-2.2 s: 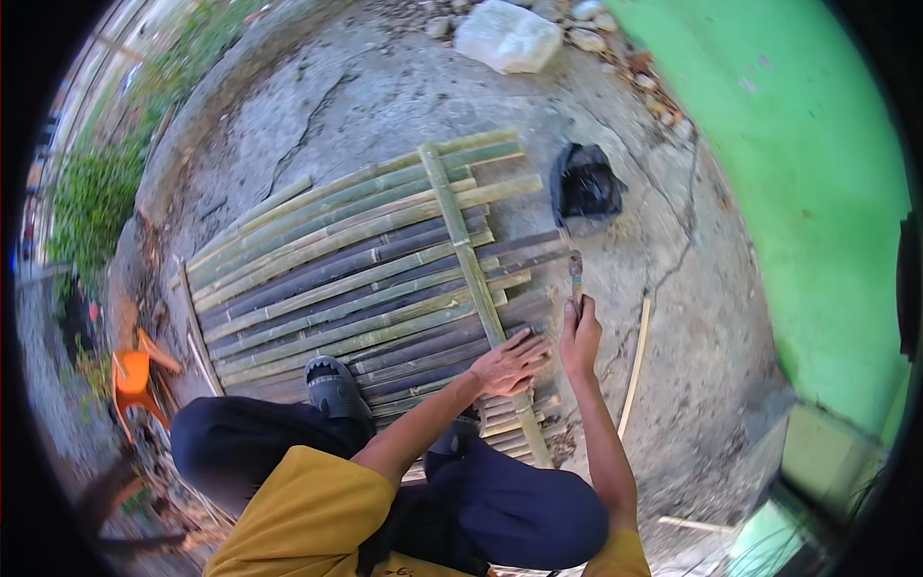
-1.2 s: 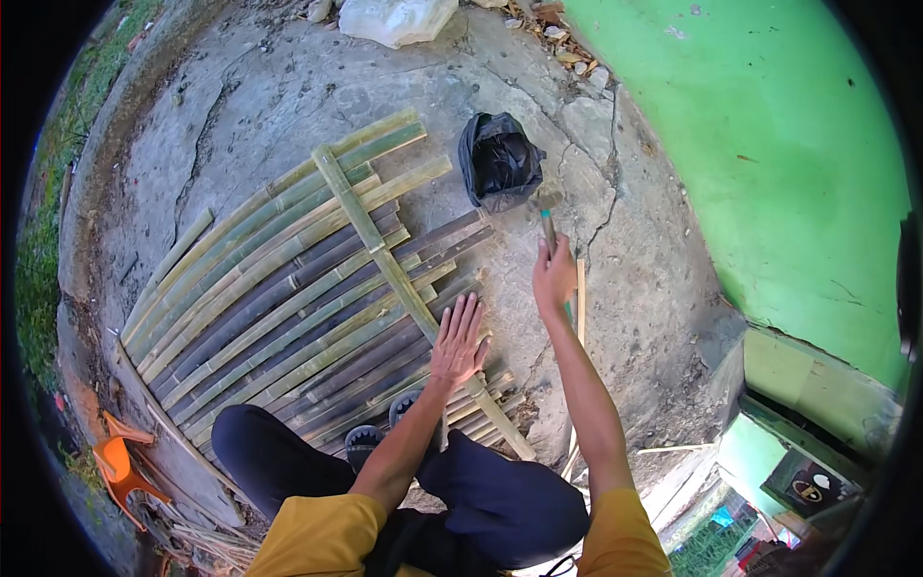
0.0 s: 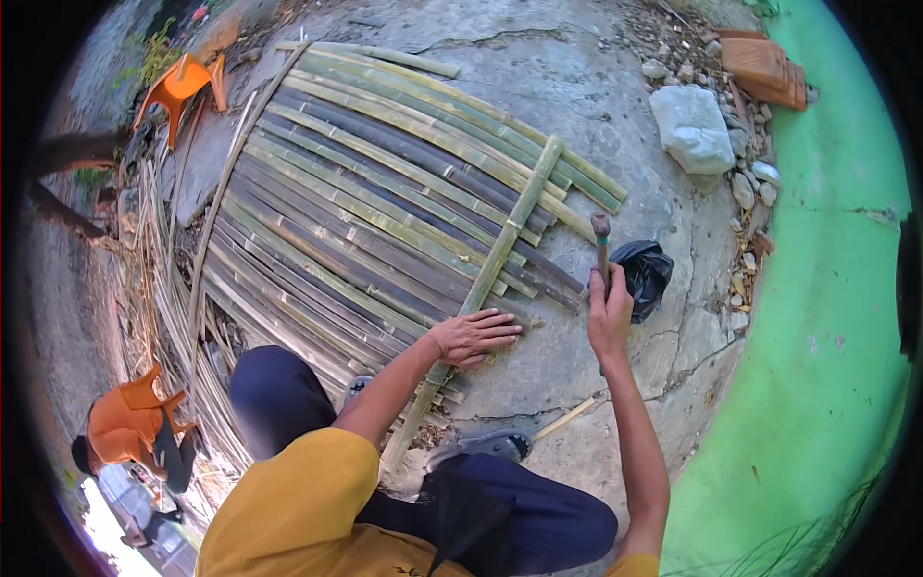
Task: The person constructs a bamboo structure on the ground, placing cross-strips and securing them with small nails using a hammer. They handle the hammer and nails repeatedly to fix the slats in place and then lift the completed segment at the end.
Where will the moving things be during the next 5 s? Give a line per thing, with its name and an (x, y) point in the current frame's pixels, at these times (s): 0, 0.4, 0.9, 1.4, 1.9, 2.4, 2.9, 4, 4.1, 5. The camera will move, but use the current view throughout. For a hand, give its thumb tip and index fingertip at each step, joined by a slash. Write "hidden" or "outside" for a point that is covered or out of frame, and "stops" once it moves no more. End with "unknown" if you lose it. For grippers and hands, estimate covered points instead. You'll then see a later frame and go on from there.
hammer with teal grip: (604, 268) (541, 274) (582, 239) (515, 315) (518, 322) (522, 325) (520, 309) (579, 373) stops
left hand: (486, 355)/(519, 334) (502, 333)/(505, 297) (487, 322)/(469, 285) (495, 324)/(484, 287) unknown
right hand: (599, 271)/(600, 268) (518, 256)/(538, 252) (567, 206)/(574, 212) (513, 309)/(518, 297) (514, 314)/(521, 301) (518, 313)/(526, 305) (514, 298)/(523, 294) (642, 250)/(645, 242) (679, 205)/(683, 189) (675, 176)/(672, 171)

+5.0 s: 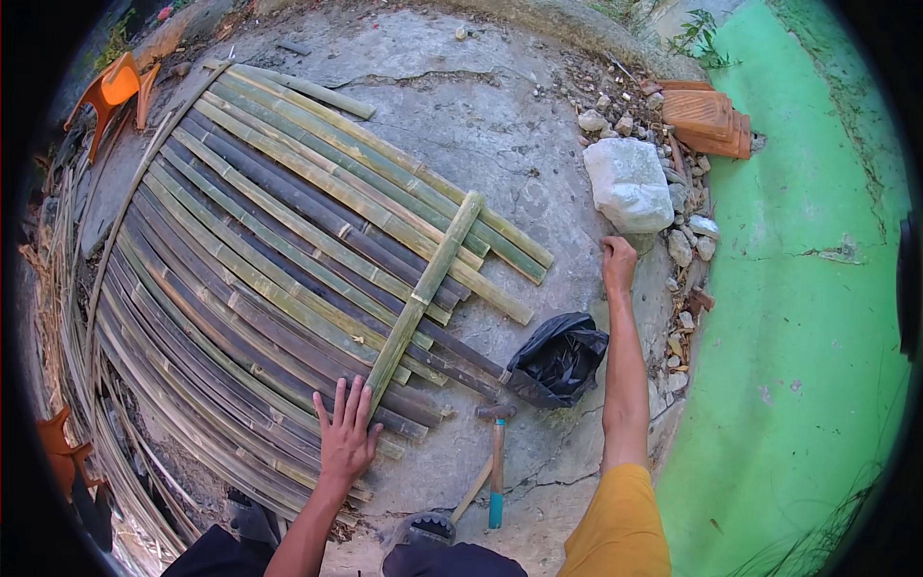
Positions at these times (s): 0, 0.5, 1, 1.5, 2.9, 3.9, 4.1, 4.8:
hammer with teal grip: (498, 464) (498, 464) (498, 464) (498, 464) (498, 464) (514, 461) (518, 460) (423, 433)
right hand: (609, 240)/(606, 234) (616, 236)/(625, 240) (609, 233)/(614, 235) (587, 250)/(586, 233) (409, 350)/(410, 349) (515, 442)/(524, 440) (526, 441)/(533, 432) (439, 412)/(451, 389)

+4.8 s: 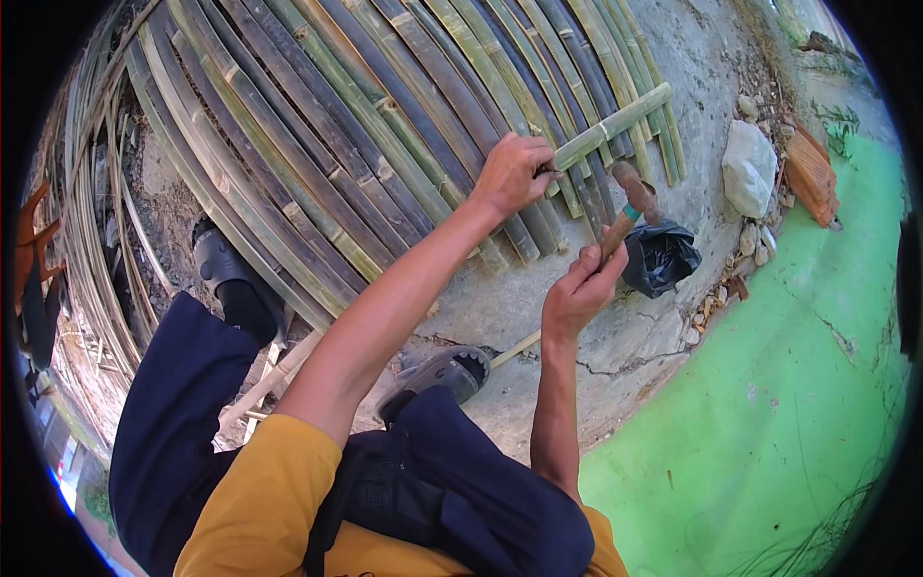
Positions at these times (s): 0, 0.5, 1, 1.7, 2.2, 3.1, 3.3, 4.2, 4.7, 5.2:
hammer with teal grip: (601, 254) (582, 243) (574, 245) (572, 242) (595, 253) (596, 249) (586, 247) (574, 242) (584, 250) (575, 256)
left hand: (556, 174)/(545, 169) (560, 178)/(549, 171) (558, 175)/(549, 169) (565, 178)/(556, 168) (559, 179)/(549, 171) (556, 176)/(550, 169) (560, 178)/(553, 171) (563, 179)/(555, 173) (560, 175)/(552, 168) (563, 183)/(564, 163)
right hand: (596, 242)/(609, 227) (572, 235)/(585, 219) (567, 235)/(585, 217) (566, 234)/(577, 217) (586, 242)/(596, 226) (595, 234)/(593, 220) (581, 229)/(585, 219) (570, 227)/(576, 213) (589, 238)/(599, 222) (572, 237)/(570, 230)

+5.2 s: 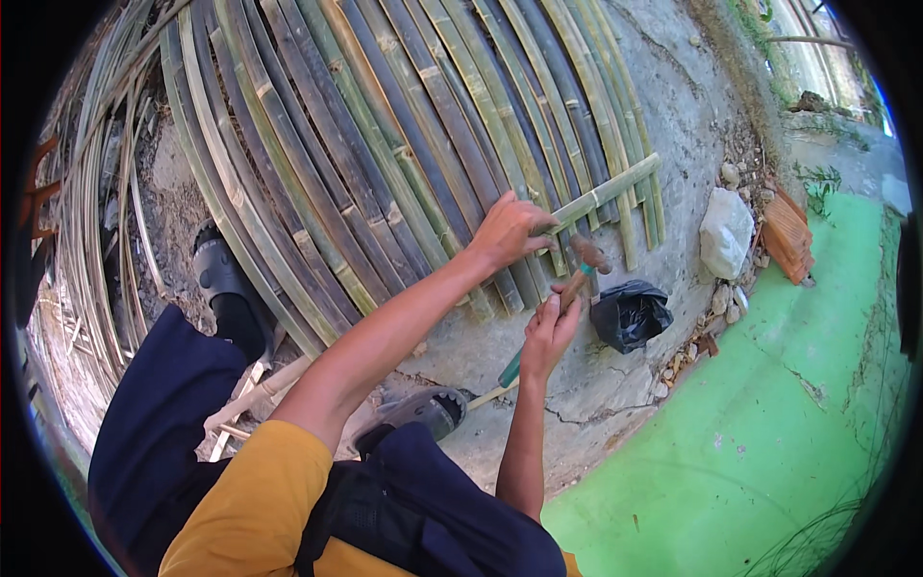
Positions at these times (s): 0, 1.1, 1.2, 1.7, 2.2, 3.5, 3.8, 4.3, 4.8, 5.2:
hammer with teal grip: (558, 309) (574, 297) (552, 292) (565, 283) (579, 303) (594, 292) (581, 298) (592, 295) (575, 292) (564, 295)
left hand: (550, 241)/(554, 222) (499, 274)/(506, 224) (499, 277)/(506, 227) unknown
right hand: (556, 291)/(553, 284) (563, 287)/(572, 273) (553, 282)/(558, 270) (558, 276)/(562, 271) (568, 285)/(567, 280) (585, 275)/(579, 269) (587, 272)/(575, 271) (596, 271)/(584, 274) (574, 279)/(574, 276) (559, 276)/(562, 276)

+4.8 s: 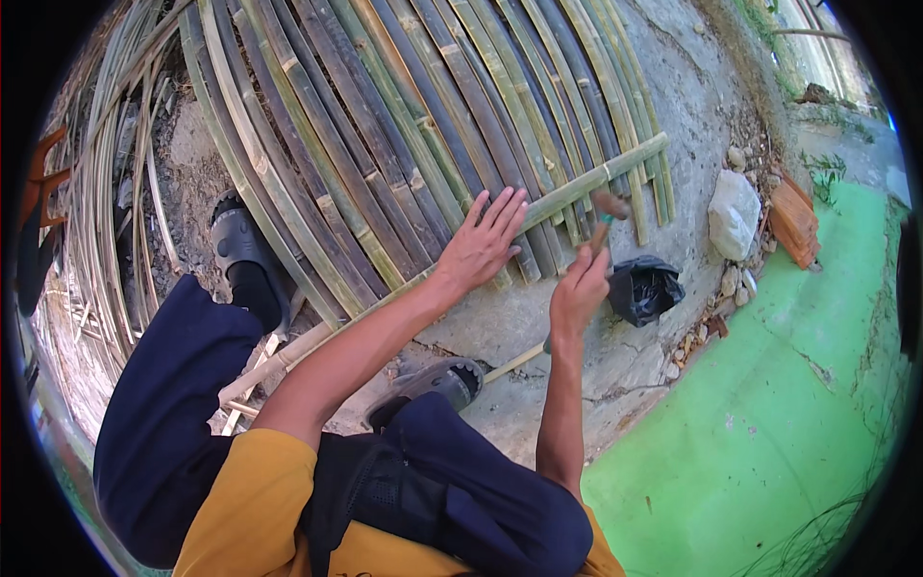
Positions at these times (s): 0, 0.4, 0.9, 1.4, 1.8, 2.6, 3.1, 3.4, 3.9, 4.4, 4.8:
hammer with teal grip: (588, 260) (577, 263) (602, 263) (611, 264) (585, 267) (573, 269) (647, 259) (591, 232) (593, 224) (587, 218) (588, 257)
right hand: (587, 246)/(586, 245) (573, 245)/(574, 245) (598, 241)/(592, 242) (604, 243)/(597, 239) (593, 237)/(586, 240) (593, 242)/(603, 230) (663, 233)/(646, 228) (578, 198)/(593, 199) (569, 193)/(589, 192) (564, 196)/(586, 199) (595, 234)/(586, 230)

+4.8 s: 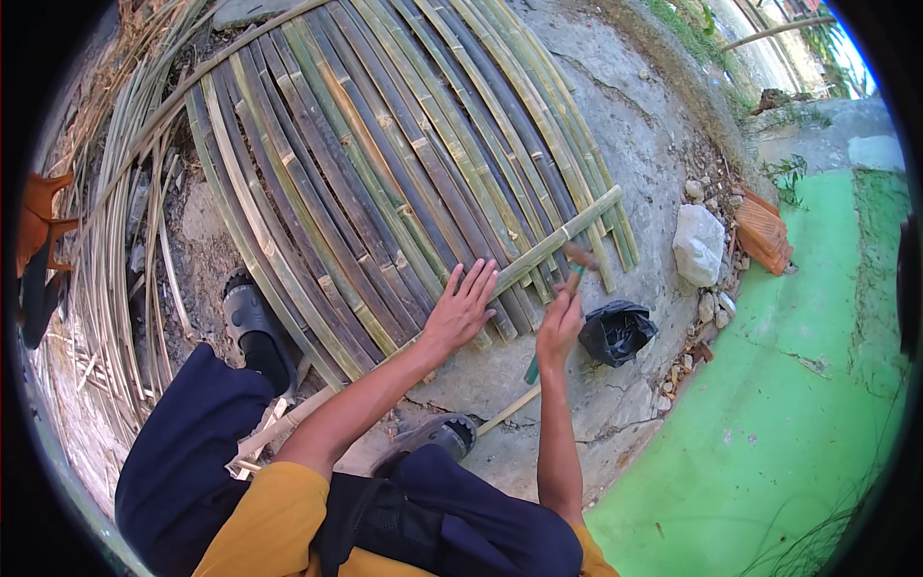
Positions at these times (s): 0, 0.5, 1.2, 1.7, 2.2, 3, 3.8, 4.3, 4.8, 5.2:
hammer with teal grip: (560, 310) (548, 313) (584, 303) (619, 226) (619, 206) (637, 214) (615, 258) (606, 298) (537, 324) (546, 307)
bamboo slat panel with cross-strips: (392, 196) (392, 196) (392, 196) (392, 196) (392, 196) (408, 161) (392, 185) (390, 201) stops
right hand: (563, 289)/(556, 287) (550, 297)/(551, 293) (589, 275)/(584, 281) (616, 203)/(621, 208) (605, 187)/(619, 195) (618, 199)/(631, 204) (603, 247)/(620, 243) (606, 278)/(604, 283) (521, 309)/(532, 311) (527, 284)/(540, 286)

